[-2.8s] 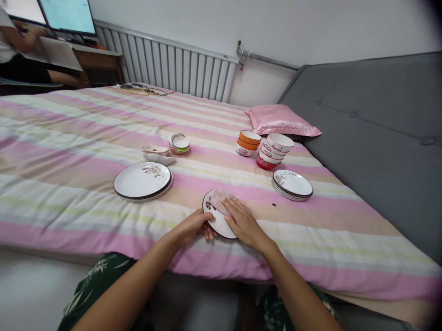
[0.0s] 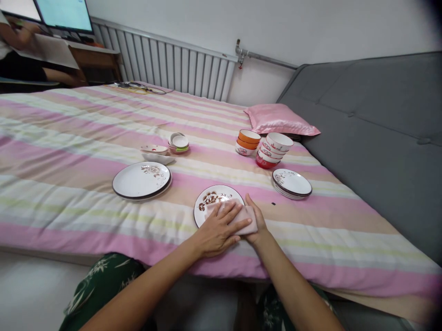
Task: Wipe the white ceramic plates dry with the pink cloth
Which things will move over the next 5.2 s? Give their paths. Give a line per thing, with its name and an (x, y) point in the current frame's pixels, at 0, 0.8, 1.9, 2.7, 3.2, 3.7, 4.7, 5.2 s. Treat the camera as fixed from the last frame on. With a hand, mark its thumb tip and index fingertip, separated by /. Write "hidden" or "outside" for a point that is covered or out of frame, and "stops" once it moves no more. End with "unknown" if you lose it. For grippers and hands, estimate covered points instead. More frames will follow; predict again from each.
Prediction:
pink cloth: (233, 218) (232, 205) (210, 200) (209, 208) (212, 224) (230, 230) (234, 210) (226, 200)
left hand: (241, 239)/(251, 221) (236, 219)/(245, 204) (218, 212)/(220, 195) (205, 217)/(212, 206) (206, 239)/(215, 223) (231, 248)/(237, 227) (237, 223)/(242, 205) (227, 211)/(232, 195)
right hand: (245, 195)/(227, 204) (244, 198)/(224, 197) (242, 196)/(223, 194) (242, 196)/(223, 196) (243, 196)/(223, 196) (242, 196)/(222, 201) (242, 202)/(231, 198) (242, 197)/(227, 193)

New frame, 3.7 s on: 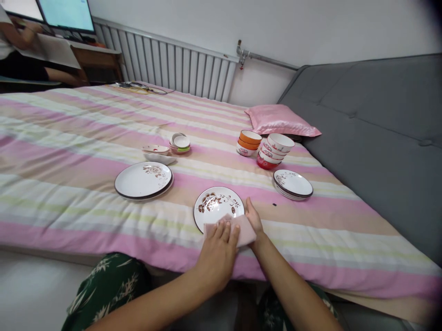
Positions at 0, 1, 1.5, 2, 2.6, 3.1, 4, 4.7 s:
pink cloth: (231, 231) (236, 210) (227, 200) (216, 194) (209, 199) (212, 203) (210, 211) (210, 211)
left hand: (233, 248)/(238, 227) (239, 223)/(243, 206) (229, 211)/(234, 196) (219, 205)/(221, 190) (211, 209)/(211, 197) (212, 208)/(209, 207) (233, 233)/(240, 212) (225, 219)/(235, 205)
right hand: (244, 197)/(224, 201) (243, 203)/(233, 199) (244, 197)/(228, 193) (244, 197)/(226, 193) stops

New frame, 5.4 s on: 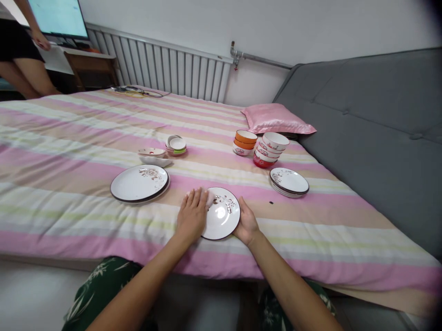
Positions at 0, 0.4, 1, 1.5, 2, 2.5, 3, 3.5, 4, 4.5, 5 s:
pink cloth: (203, 200) (203, 199) (201, 201) (207, 211) (221, 222) (224, 224) (221, 216) (209, 202) (203, 195) (206, 197) (218, 202)
left hand: (205, 206)/(207, 192) (207, 207)/(204, 191) (207, 208)/(208, 195) (219, 219)/(224, 205) (233, 236)/(243, 221) (236, 238)/(245, 222) (229, 226)/(235, 212) (213, 210)/(216, 198) (201, 201)/(204, 189) (219, 201)/(219, 187) (231, 210)/(238, 198)
right hand: (238, 197)/(220, 195) (238, 197)/(221, 196) (238, 197)/(220, 195) (238, 197)/(220, 196) (239, 197)/(222, 205) (239, 197)/(221, 208) (239, 197)/(220, 201) (239, 197)/(221, 195) (238, 197)/(220, 196) (237, 196)/(221, 193) (238, 197)/(224, 194)

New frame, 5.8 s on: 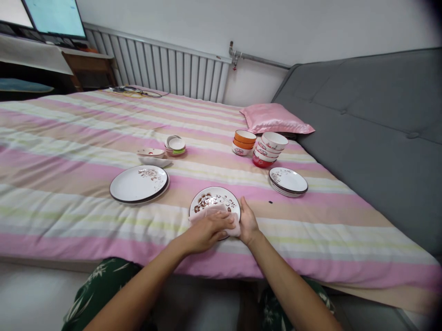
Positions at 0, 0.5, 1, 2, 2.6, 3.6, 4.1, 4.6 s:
small white floral plate with a dark rim: (215, 212) (216, 212) (215, 212) (215, 213) (216, 214) (219, 209) (224, 202) (251, 189)
pink cloth: (218, 221) (212, 227) (218, 223) (218, 199) (204, 195) (199, 202) (194, 199) (192, 197)
left hand: (228, 235)/(239, 228) (202, 235)/(215, 239) (216, 236)/(227, 235) (228, 207)/(233, 199) (212, 200)/(216, 192) (203, 197)/(204, 187) (196, 193)/(198, 197) (194, 191)/(195, 196)
right hand: (239, 196)/(220, 199) (240, 196)/(220, 197) (240, 196)/(220, 197) (239, 196)/(223, 193) (238, 196)/(220, 195) (240, 198)/(226, 195) (241, 195)/(234, 190) (257, 193)/(260, 177)

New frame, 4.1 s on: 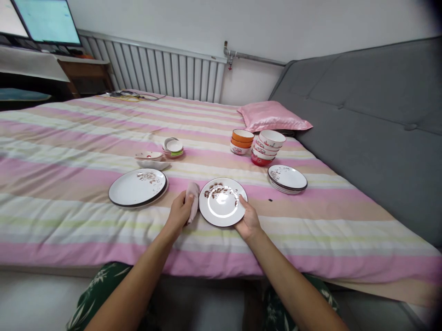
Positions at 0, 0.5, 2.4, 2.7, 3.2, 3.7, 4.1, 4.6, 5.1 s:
small white floral plate with a dark rim: (223, 202) (248, 189) (219, 214) (219, 214) (220, 213) (216, 210) stops
pink cloth: (192, 200) (191, 198) (202, 197) (210, 205) (211, 207) (217, 214) (211, 205) (201, 195) (205, 193)
left hand: (194, 195)/(196, 198) (192, 193)/(194, 197) (199, 208)/(203, 189) (216, 217)/(217, 201) (218, 218)/(221, 203) (228, 227)/(235, 211) (217, 215)/(226, 201) (202, 203)/(202, 189) (211, 201)/(216, 188)
right hand: (239, 195)/(232, 190) (254, 192)/(257, 176) unknown

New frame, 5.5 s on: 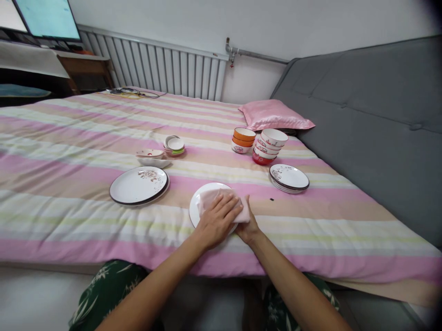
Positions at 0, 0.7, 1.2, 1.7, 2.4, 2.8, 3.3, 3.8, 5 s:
small white floral plate with a dark rim: (214, 209) (217, 212) (218, 211) (222, 204) (221, 204) stops
pink cloth: (225, 206) (214, 193) (206, 197) (206, 199) (214, 218) (221, 222) (221, 209) (210, 195) (209, 186)
left hand: (236, 219)/(242, 206) (216, 201)/(222, 187) (210, 203)/(210, 191) (211, 208)/(211, 194) (216, 227)/(223, 210) (229, 231)/(240, 218) (224, 217)/(235, 204) (209, 204)/(212, 190) (209, 193)/(212, 181)

